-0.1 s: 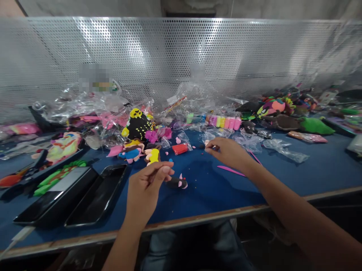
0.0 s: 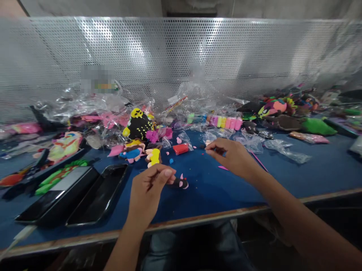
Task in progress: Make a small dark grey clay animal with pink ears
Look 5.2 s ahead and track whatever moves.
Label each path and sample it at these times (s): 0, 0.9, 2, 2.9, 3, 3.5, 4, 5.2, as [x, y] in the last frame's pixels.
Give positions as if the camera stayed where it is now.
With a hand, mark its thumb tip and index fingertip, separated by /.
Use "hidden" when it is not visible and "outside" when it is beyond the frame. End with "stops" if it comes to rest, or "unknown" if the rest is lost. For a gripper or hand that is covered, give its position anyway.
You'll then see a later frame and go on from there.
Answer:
dark grey clay animal with pink ears: [179, 184] hidden [178, 179] [181, 190] [184, 191] [186, 188] [185, 187] [181, 191]
tiny red clay bead: hidden hidden hidden [200, 196] [194, 196] [191, 194] [189, 192] [180, 194]
left hand: [170, 169]/[174, 175] [189, 180]/[192, 191] [179, 182]/[176, 174] [180, 168]/[185, 177] [183, 168]/[187, 178] [182, 168]/[188, 175] [181, 167]/[186, 173] [181, 168]/[184, 178]
right hand: [208, 151]/[206, 153] [197, 196]/[194, 184] [231, 178]/[229, 194] [200, 197]/[197, 196] [196, 195]/[192, 194] [197, 193]/[190, 189] [197, 194]/[191, 184] [195, 199]/[185, 192]

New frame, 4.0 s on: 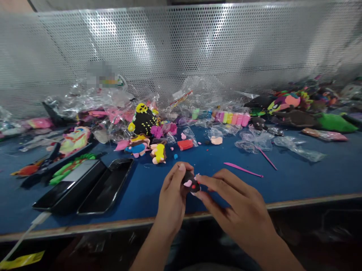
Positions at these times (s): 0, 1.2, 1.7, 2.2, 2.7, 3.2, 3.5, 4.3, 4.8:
dark grey clay animal with pink ears: [190, 182] [186, 186] [184, 184] [181, 186] [182, 185] [195, 179] [200, 182] [205, 186] [205, 187]
tiny red clay bead: [193, 187] [184, 189] [184, 189] [178, 189] [180, 188] [202, 179] [218, 181] [222, 177] [225, 187]
left hand: [185, 162]/[191, 168] [186, 163]/[189, 173] [185, 163]/[188, 174] [183, 164]/[186, 173] [183, 162]/[187, 172] [183, 164]/[195, 166] [201, 198]/[194, 169] [196, 196]/[197, 178] [198, 191]/[195, 178]
right hand: [202, 189]/[196, 179] [200, 193]/[190, 187] [195, 196]/[186, 187] [195, 198]/[186, 188] [195, 199]/[183, 189] [200, 185]/[201, 167] [211, 180]/[212, 167] [213, 186]/[215, 167] [208, 194]/[213, 165]

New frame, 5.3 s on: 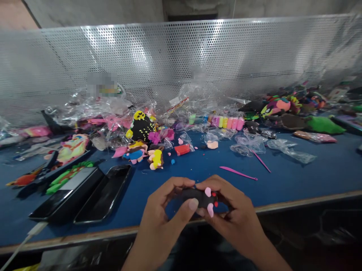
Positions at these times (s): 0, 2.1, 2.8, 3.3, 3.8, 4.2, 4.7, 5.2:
dark grey clay animal with pink ears: [198, 199] [180, 180] [182, 177] stops
red clay in clear wrapper: [182, 150] [182, 150] [182, 150] [182, 150] [178, 137] [180, 136] [181, 138] [182, 140]
left hand: [193, 198]/[194, 185] [176, 184]/[179, 170] [178, 182]/[183, 170] [181, 144]/[184, 139] [183, 143]/[180, 135] [182, 142]/[179, 131] [183, 146]/[179, 135] [184, 146]/[182, 132]

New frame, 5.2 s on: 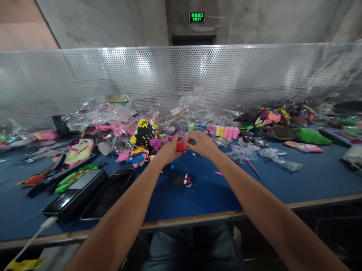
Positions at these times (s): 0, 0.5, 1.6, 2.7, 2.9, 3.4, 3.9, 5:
red clay in clear wrapper: [181, 146] [180, 145] [184, 146] [175, 153] [172, 155] stops
small red clay lump: hidden hidden hidden [196, 133] [198, 132] [190, 135] [187, 135] hidden
left hand: [183, 152]/[182, 139] [182, 151]/[179, 144] [187, 152]/[183, 144] [193, 153]/[194, 149] [200, 162]/[197, 161] [184, 136]/[184, 138] [187, 138]/[184, 132] [188, 135]/[191, 132]
right hand: [186, 145]/[186, 145] [186, 143]/[182, 138] [185, 148]/[183, 148] [194, 129]/[197, 129] [196, 126]/[198, 129] [189, 137]/[190, 131] [187, 136]/[184, 135] [183, 138]/[180, 124]

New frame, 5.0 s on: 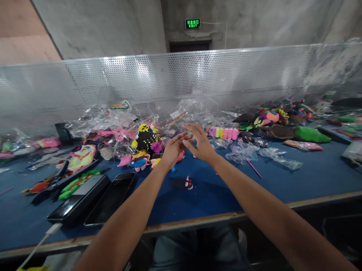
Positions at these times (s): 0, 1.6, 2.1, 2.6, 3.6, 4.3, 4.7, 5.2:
small red clay lump: hidden hidden hidden hidden hidden [178, 152] [184, 139] [189, 144]
left hand: [188, 138]/[191, 135] [182, 129]/[188, 122] [186, 133]/[186, 122] unknown
right hand: [183, 141]/[179, 127] [160, 157]/[159, 128] [160, 164]/[156, 134] [161, 168]/[156, 139] [163, 149]/[164, 124] [180, 147]/[177, 140] [182, 142]/[181, 138] [187, 144]/[184, 142]

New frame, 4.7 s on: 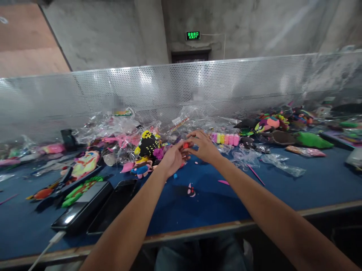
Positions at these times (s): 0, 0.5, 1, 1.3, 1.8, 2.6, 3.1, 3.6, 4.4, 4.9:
small red clay lump: [186, 145] [192, 151] [192, 153] stops
left hand: [184, 139]/[188, 143] [196, 150]/[195, 152] [195, 150]/[193, 153] [195, 151]/[194, 153] [195, 150]/[196, 152] [195, 150]/[196, 153] [193, 148]/[195, 153] [194, 149]/[195, 152] [192, 148]/[191, 152] [194, 150]/[194, 153]
right hand: [184, 149]/[183, 144] [190, 151]/[187, 148] stops

